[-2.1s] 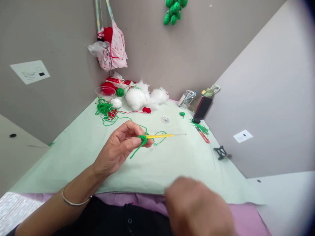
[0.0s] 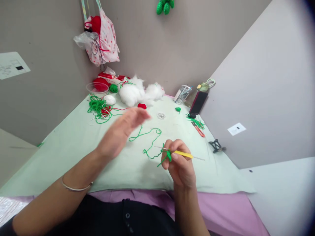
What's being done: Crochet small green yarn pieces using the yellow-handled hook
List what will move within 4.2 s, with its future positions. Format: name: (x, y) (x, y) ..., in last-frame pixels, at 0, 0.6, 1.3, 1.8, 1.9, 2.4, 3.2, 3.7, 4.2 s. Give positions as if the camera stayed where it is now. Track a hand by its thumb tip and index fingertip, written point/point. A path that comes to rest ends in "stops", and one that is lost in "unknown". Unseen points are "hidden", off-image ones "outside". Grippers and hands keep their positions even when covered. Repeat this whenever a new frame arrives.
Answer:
yellow-handled crochet hook: (181, 153) (181, 155) (183, 157) (181, 161) (182, 161) (183, 160) (194, 155) (166, 182) (180, 168)
small green crochet piece with trailing yarn: (168, 155) (164, 156) (164, 155) (162, 152) (163, 151) (159, 148) (158, 150) stops
left hand: (138, 114)/(147, 118) (131, 116)/(130, 115) (145, 138)/(150, 151) (165, 151)/(165, 132) (164, 150)/(163, 131) (161, 147)/(157, 127) (159, 148)/(158, 131) stops
right hand: (171, 154)/(172, 153) (166, 155)/(169, 154) (166, 154)/(168, 152) (163, 153)/(162, 149) (164, 150)/(162, 146) (165, 149)/(162, 144) (176, 151)/(167, 150) (160, 156)/(155, 150) (162, 151)/(156, 147)

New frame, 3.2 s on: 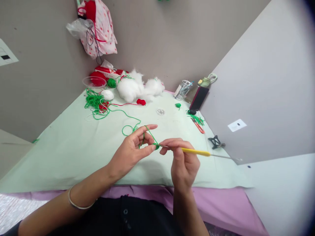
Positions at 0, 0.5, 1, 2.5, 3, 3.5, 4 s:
yellow-handled crochet hook: (194, 151) (165, 178) (180, 164) (164, 174) (175, 163) (188, 148) (184, 149)
right hand: (176, 147)/(167, 146) (159, 152)/(154, 146) (161, 147)/(155, 142) (158, 150)/(152, 146) (160, 146)/(155, 141) (171, 142)/(164, 140) (167, 142)/(161, 142)

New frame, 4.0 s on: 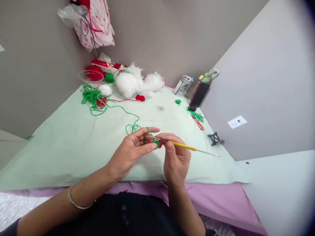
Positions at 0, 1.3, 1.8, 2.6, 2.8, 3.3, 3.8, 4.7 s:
yellow-handled crochet hook: (184, 146) (193, 146) (195, 148) (193, 159) (195, 153) (193, 148) (193, 148) (163, 167)
small green crochet piece with trailing yarn: (156, 143) (153, 140) (153, 137) (154, 144) (155, 144) (154, 141) (152, 138) (153, 144)
left hand: (158, 143)/(159, 130) (155, 138)/(157, 126) (156, 136)/(158, 129) (156, 141)/(158, 126) (156, 141)/(157, 127) (157, 138)/(159, 129) (155, 136)/(158, 130) (157, 141)/(156, 127)
right hand: (167, 139)/(161, 139) (171, 142)/(163, 140) (170, 141)/(165, 138) (173, 148)/(164, 144) (174, 147)/(166, 142) (173, 143)/(165, 140) (170, 142)/(164, 139) (158, 148)/(153, 143)

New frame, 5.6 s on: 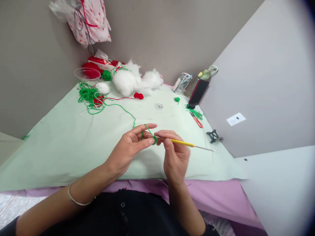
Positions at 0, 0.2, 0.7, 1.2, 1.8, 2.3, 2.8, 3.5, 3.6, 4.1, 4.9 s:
yellow-handled crochet hook: (182, 143) (185, 142) (183, 136) (184, 137) (184, 142) (185, 138) (185, 159) (182, 150) (167, 166) (186, 140) (185, 140)
left hand: (156, 137)/(157, 125) (158, 138)/(158, 125) (159, 140)/(161, 127) (156, 140)/(162, 129) (158, 143)/(157, 124) (157, 141)/(157, 125) (154, 141)/(155, 128) (159, 141)/(157, 126) (158, 139)/(158, 127) (158, 140)/(158, 125) (160, 142)/(161, 127)
right hand: (168, 136)/(162, 135) (168, 137)/(162, 135) (174, 135)/(167, 136) (177, 134)/(170, 136) (168, 139)/(162, 137) (174, 137)/(167, 138) (165, 150)/(159, 144) (162, 143)/(156, 139) (160, 145)/(156, 140) (171, 136)/(166, 136) (173, 136)/(167, 137)

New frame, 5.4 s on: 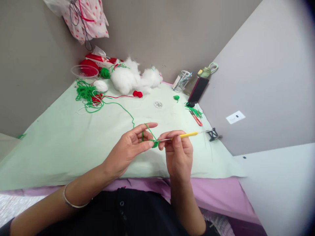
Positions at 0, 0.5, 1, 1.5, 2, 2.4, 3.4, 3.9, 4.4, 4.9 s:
yellow-handled crochet hook: (186, 136) (176, 171) (184, 148) (181, 143) (190, 138) (175, 169) (188, 142) (189, 139) (170, 174) (158, 169)
small green crochet piece with trailing yarn: (155, 144) (154, 141) (156, 140) (156, 142) (155, 143) (154, 141) (154, 140) (155, 143) (151, 137) (153, 139)
left hand: (157, 142)/(158, 125) (156, 141)/(155, 123) (158, 140)/(157, 124) (158, 140)/(158, 125) (157, 140)/(159, 127) (156, 141)/(157, 125) (156, 137)/(158, 126) (156, 140)/(158, 127) (153, 137)/(152, 121) (155, 139)/(154, 124)
right hand: (176, 135)/(168, 138) (158, 149)/(152, 144) (163, 141)/(157, 137) (167, 138)/(162, 136) (176, 137)/(168, 138) (158, 149)/(152, 144) (172, 137)/(165, 136) (175, 137)/(167, 137) (157, 150)/(151, 145) (155, 147)/(148, 143)

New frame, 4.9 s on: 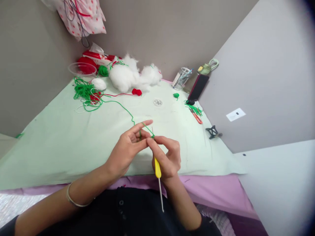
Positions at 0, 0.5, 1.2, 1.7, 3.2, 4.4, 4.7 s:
yellow-handled crochet hook: (157, 168) (184, 143) (184, 145) (177, 144) (171, 163) (184, 142) (185, 137)
right hand: (154, 146)/(147, 141) (165, 138)/(158, 136) (164, 138)/(158, 134) (164, 136)/(157, 133) (157, 146)/(151, 141) (166, 136)/(160, 134) (172, 134)/(166, 134)

